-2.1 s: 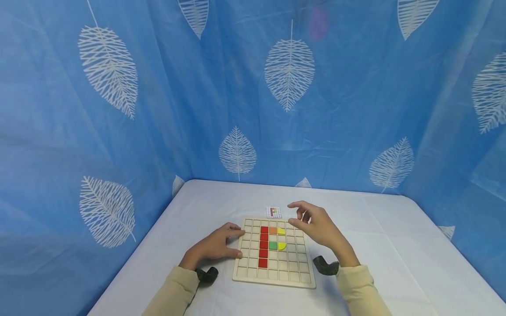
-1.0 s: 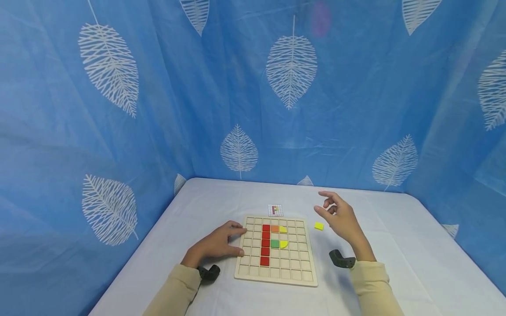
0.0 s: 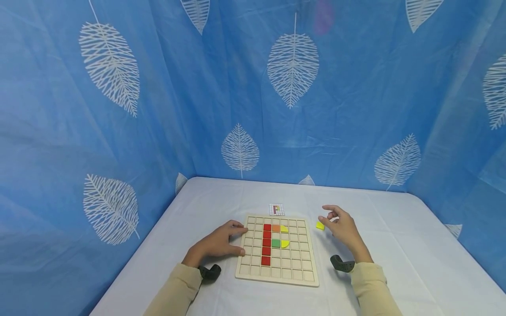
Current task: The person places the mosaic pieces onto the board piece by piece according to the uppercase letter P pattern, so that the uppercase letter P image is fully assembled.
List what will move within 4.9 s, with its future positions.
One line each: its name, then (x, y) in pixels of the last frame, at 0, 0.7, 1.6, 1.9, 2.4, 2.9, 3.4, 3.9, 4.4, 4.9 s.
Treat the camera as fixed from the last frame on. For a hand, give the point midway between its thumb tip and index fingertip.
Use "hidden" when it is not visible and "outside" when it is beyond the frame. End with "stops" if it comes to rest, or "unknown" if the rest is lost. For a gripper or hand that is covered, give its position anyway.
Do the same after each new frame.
right hand: (323, 212) (324, 218) (325, 224) stops

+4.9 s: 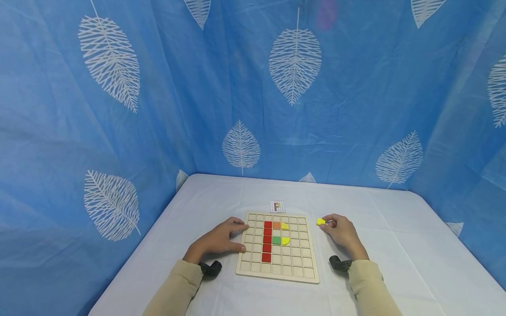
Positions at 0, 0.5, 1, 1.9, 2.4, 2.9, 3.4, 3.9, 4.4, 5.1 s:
yellow square mosaic tile: (320, 222) (321, 220) (320, 217) (312, 211) (305, 212) (295, 217) (288, 224) (285, 228) stops
right hand: (326, 224) (325, 221) (324, 219) (316, 213) (307, 213) (297, 220) (291, 226) (288, 231) stops

